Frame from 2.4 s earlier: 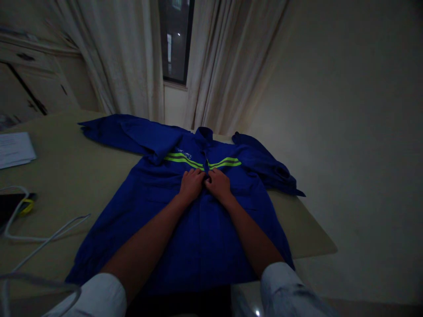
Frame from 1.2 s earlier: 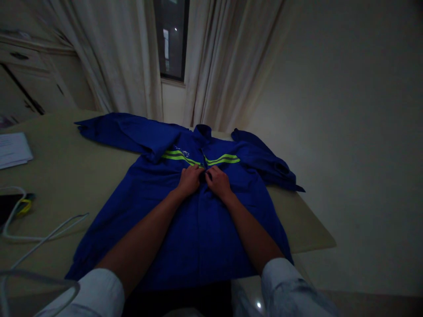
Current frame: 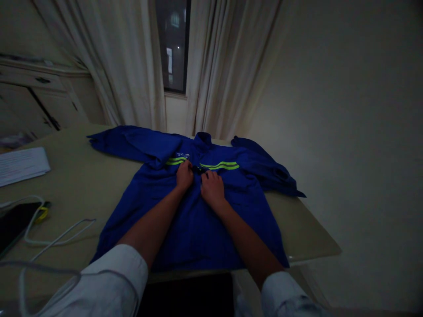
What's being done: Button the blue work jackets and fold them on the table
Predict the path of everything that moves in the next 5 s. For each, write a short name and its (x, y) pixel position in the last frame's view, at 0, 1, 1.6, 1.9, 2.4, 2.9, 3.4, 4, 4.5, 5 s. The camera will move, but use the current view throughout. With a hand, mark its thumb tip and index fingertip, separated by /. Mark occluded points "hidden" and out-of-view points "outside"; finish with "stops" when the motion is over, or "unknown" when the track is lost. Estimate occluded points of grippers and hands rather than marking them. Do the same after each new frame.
blue work jacket with reflective stripes: (197, 197) (196, 201) (198, 201) (198, 200) (198, 201) (199, 201) (196, 201) (195, 203) stops
left hand: (188, 169)/(193, 167) (196, 186)/(198, 185) (198, 185)/(200, 186) (197, 184)/(198, 185) (194, 185)/(199, 186) (195, 182)/(200, 180) (187, 179)/(192, 180) (193, 194)/(193, 192) (191, 194)/(189, 196) (189, 194)/(191, 196)
right hand: (201, 184)/(201, 179) (202, 185)/(200, 182) (204, 182)/(203, 182) (203, 184)/(202, 183) (201, 187)/(201, 187) (207, 182)/(205, 182) (203, 191)/(197, 191) (198, 194)/(198, 191) (196, 195)/(193, 190) (195, 196)/(198, 197)

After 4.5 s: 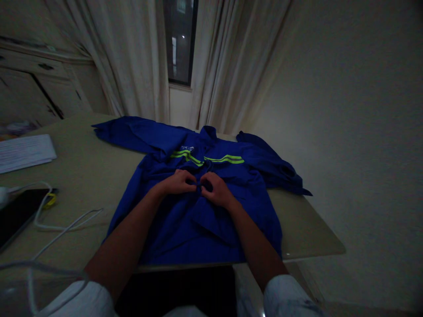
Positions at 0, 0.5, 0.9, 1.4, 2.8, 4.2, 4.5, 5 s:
left hand: (197, 188)/(194, 189) (195, 187)/(196, 189) (197, 189)/(195, 190) (197, 190)/(196, 191) (198, 190)/(196, 192) (197, 174)/(198, 166) (206, 192)/(208, 172) (198, 191)/(206, 172)
right hand: (202, 188)/(199, 184) (200, 190)/(204, 191) (201, 188)/(201, 187) (202, 188)/(202, 186) (203, 188)/(203, 187) (234, 163)/(232, 171) (243, 174)/(242, 182) (202, 242)/(206, 211)

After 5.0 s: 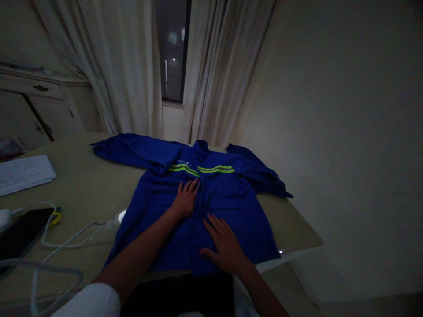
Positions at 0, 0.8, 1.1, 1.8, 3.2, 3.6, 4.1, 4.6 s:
left hand: (195, 201)/(201, 183) (164, 165)/(158, 161) unknown
right hand: (201, 246)/(203, 218) (226, 206)/(228, 194) (227, 200)/(228, 192) (228, 199)/(228, 192) (229, 197)/(228, 193) (230, 198)/(228, 194) (229, 191)/(228, 188) (199, 186)/(201, 177)

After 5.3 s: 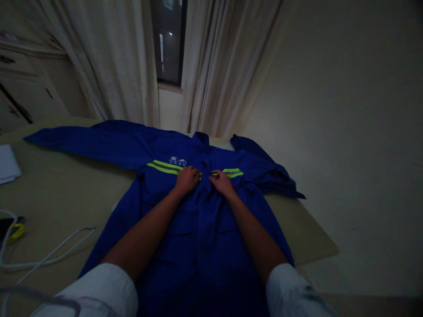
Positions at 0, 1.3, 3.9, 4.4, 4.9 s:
blue work jacket with reflective stripes: (200, 213) (202, 215) (185, 206) (183, 205) (192, 201)
left hand: (199, 174)/(200, 173) (200, 185)/(202, 187) (187, 153)/(191, 152) (209, 160)/(206, 152) unknown
right hand: (211, 179)/(210, 174) (209, 179)/(209, 179) (191, 189)/(194, 186) (190, 189)/(195, 186) (191, 186)/(197, 183)

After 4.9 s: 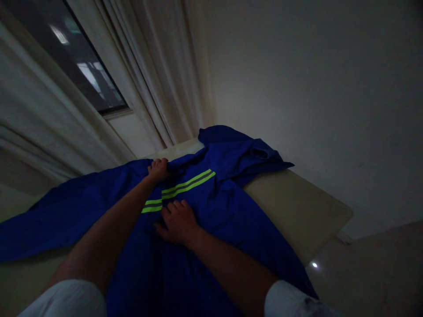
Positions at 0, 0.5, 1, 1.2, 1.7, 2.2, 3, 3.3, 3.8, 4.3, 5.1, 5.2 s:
blue work jacket with reflective stripes: (162, 242) (168, 253) (176, 250) (179, 245) (179, 250) (182, 248) (182, 247) (181, 248) stops
right hand: (154, 225)/(163, 214) (162, 220)/(160, 211) (180, 216)/(172, 209) (181, 211)/(176, 201) (171, 221)/(173, 206) (179, 215)/(178, 206) (175, 215)/(177, 212) (173, 216)/(175, 211) (172, 217)/(167, 216) stops

